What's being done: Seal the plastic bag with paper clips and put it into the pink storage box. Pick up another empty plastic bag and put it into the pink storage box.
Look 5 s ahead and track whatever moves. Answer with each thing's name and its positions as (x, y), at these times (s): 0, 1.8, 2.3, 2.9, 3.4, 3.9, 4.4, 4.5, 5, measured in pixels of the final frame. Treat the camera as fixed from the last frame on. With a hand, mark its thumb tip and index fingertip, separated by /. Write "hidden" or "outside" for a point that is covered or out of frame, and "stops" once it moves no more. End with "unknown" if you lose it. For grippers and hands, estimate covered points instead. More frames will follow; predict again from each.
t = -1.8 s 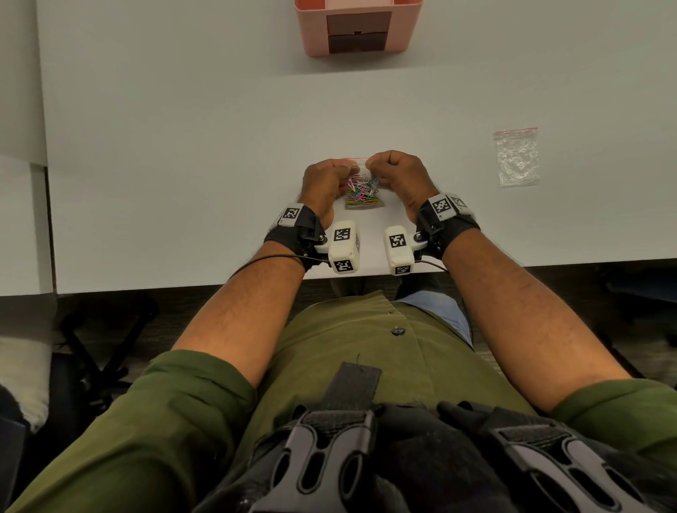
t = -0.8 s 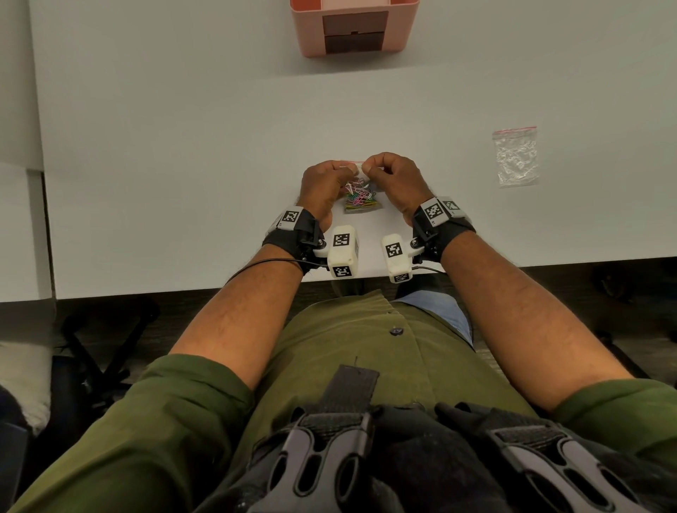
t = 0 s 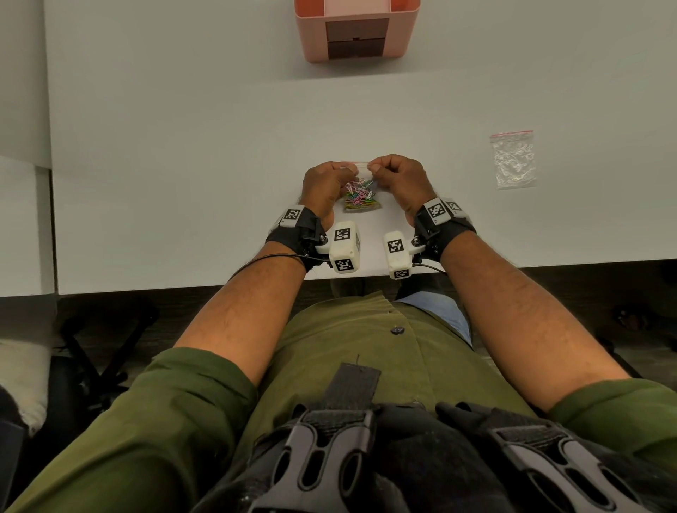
plastic bag of colored paper clips: (362, 189) hidden hidden hidden outside stops

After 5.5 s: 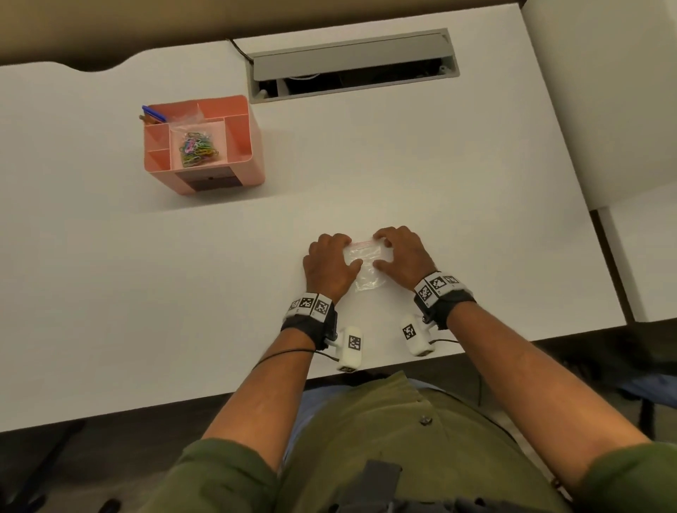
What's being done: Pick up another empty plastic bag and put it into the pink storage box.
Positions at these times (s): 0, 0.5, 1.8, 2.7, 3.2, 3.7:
empty clear zip bag: (367, 264) (369, 269) (257, 271) (200, 290) (190, 291) (206, 199)
left hand: (359, 262)/(349, 245) (355, 256)/(355, 257) (235, 272)/(239, 263) (176, 288)/(188, 287) (171, 286)/(180, 287) (95, 364)/(111, 357)
right hand: (376, 265)/(377, 241) (379, 258)/(378, 254) (277, 262)/(269, 258) (213, 278)/(202, 264) (194, 286)/(196, 279) (215, 188)/(214, 182)

